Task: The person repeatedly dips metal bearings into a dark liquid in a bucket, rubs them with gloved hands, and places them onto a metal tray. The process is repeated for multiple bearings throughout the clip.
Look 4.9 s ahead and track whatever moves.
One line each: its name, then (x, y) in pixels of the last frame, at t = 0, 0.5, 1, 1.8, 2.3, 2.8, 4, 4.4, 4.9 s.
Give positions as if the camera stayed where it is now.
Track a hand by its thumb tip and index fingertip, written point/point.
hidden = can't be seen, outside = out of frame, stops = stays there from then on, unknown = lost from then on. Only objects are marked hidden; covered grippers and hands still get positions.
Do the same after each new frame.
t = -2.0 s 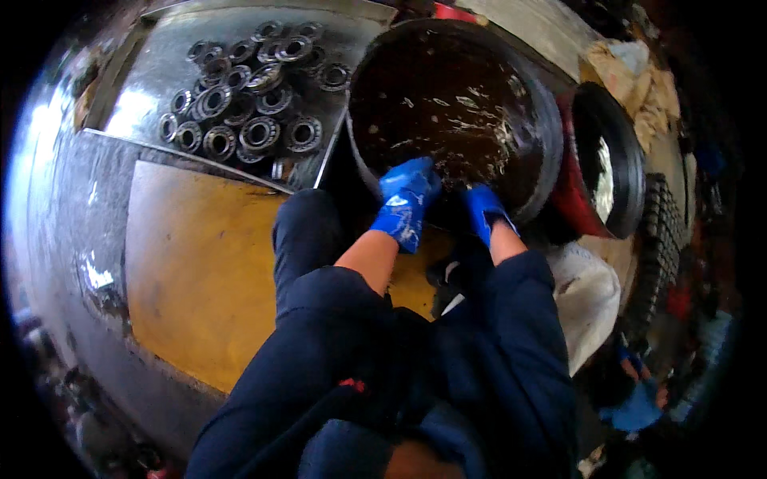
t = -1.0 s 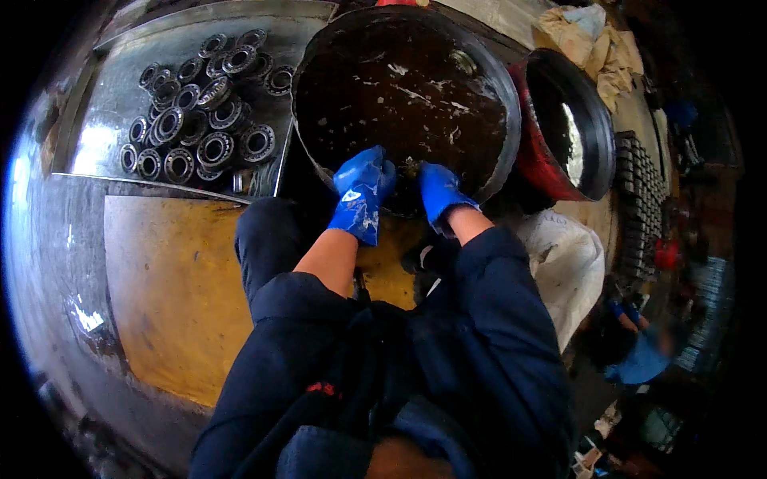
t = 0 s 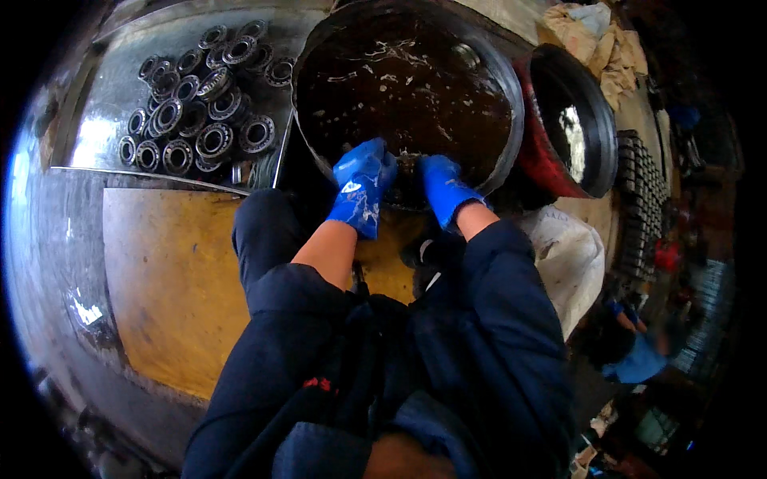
steel roller bearing: (409, 170) (414, 168) (423, 172) (416, 172) (433, 174) (433, 172) (415, 166) stops
right hand: (428, 166)/(430, 162) (426, 168)/(431, 164) (427, 169)/(431, 167) (430, 165)/(432, 159) (438, 168)/(440, 164) (427, 168)/(432, 162) (425, 174)/(428, 165) (421, 180)/(425, 168) (418, 175)/(425, 168)

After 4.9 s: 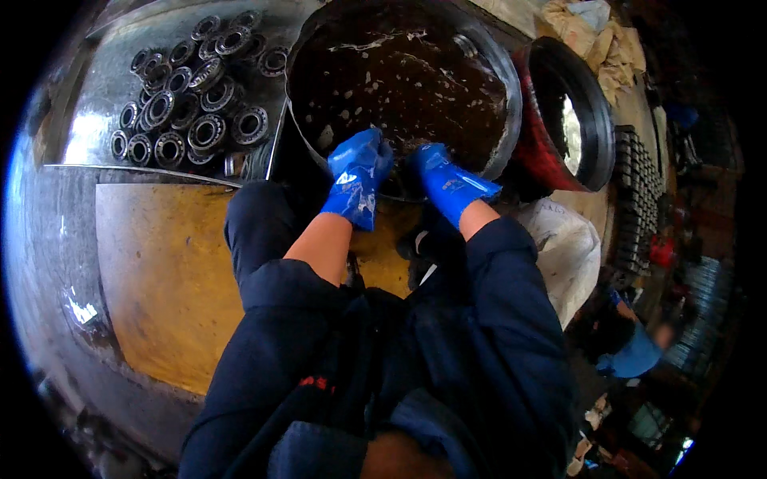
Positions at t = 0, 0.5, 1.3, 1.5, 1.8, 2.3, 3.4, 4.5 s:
steel roller bearing: (404, 158) (407, 159) (412, 167) (413, 159) (418, 164) (407, 165) (443, 131) (449, 106)
left hand: (386, 146)/(378, 140) (390, 148)/(382, 140) (391, 147)/(383, 136) (396, 148)/(388, 136) (398, 147)/(390, 136) (386, 148)/(377, 137) (391, 145)/(380, 133) (394, 118)/(393, 117)
right hand: (409, 166)/(416, 159) (416, 166)/(421, 160) (417, 159)/(420, 154) (413, 160)/(420, 152) (423, 164)/(425, 154) (409, 155)/(410, 147) (453, 138)/(461, 138) (467, 125)/(456, 119)

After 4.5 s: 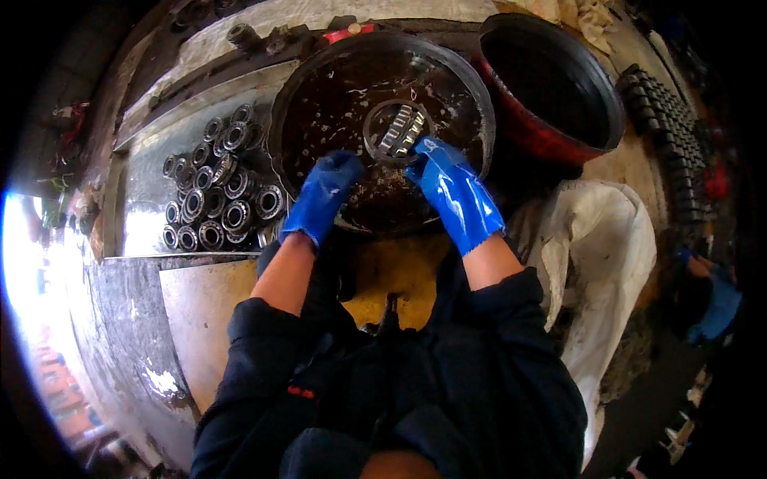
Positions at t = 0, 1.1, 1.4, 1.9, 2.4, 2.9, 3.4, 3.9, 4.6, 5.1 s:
steel roller bearing: (398, 132) (370, 145) (374, 147) (390, 145) (417, 137) (405, 143) (404, 138) (396, 141) (385, 165) (208, 180)
left hand: (354, 163)/(359, 162) (335, 121)/(356, 121) (344, 144)/(340, 124) (356, 122)/(365, 121) (378, 127)/(392, 120) (367, 123)/(377, 122) (374, 128)/(383, 120) (376, 134)/(387, 129) (371, 160)/(383, 158) (212, 176)/(212, 159)
right hand: (421, 141)/(412, 140) (412, 122)/(399, 128) (410, 130)/(403, 129) (392, 137)/(391, 127) (399, 163)/(396, 142) (433, 126)/(403, 124) (412, 127)/(395, 135) (412, 122)/(407, 129) (405, 147)/(404, 156) (387, 143)/(382, 151)

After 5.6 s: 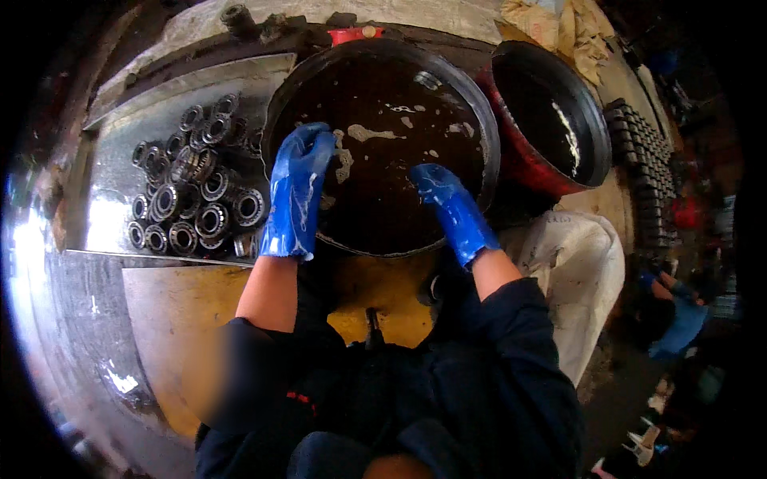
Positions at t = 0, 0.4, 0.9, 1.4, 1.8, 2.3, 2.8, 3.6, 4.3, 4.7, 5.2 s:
steel roller bearing: (428, 81) (428, 81) (417, 83) (395, 114) (395, 189) (377, 208) (393, 204) (386, 198) (379, 192) (395, 185) (387, 200)
left hand: (322, 130)/(321, 124) (329, 126)/(318, 114) (336, 140)/(325, 125) (340, 130)/(329, 116) (321, 120)/(306, 105) (292, 116)/(282, 105) (313, 122)/(302, 107) (316, 125)/(307, 114) (312, 125)/(303, 108) (337, 126)/(326, 113) (315, 124)/(306, 109)
right hand: (409, 170)/(411, 170) (424, 104)/(439, 93) (416, 90)/(425, 83) (407, 125)/(410, 127) (397, 183)/(402, 187) (385, 222)/(388, 214) (396, 217)/(398, 202) (385, 201)/(400, 192) (388, 203)/(401, 189) (394, 202)/(400, 185) (402, 213)/(400, 201)

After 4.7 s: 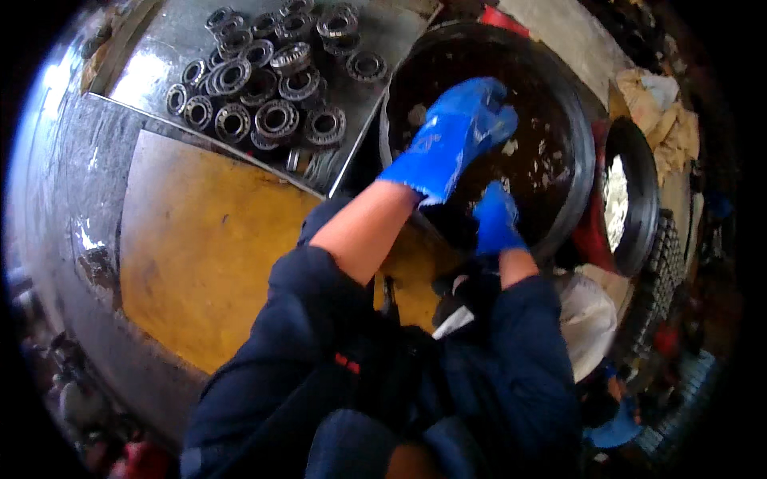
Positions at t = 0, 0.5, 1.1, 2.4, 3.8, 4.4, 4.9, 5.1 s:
steel roller bearing: (499, 189) (485, 197) (502, 201) (502, 213) (505, 215) (500, 214) (506, 216) hidden
left hand: (516, 119)/(502, 96) (502, 104)/(492, 81) (511, 94)/(501, 76) (497, 82)/(492, 79) (500, 84)/(495, 76) (501, 83)/(495, 74) (508, 86)/(503, 76) (507, 86)/(499, 73)
right hand: (477, 198)/(489, 185) (479, 212)/(481, 199) (493, 226)/(494, 214) (487, 217)/(488, 210) (493, 222)/(497, 219) (488, 217)/(486, 210) (493, 221)/(495, 222) (490, 232)/(495, 222)

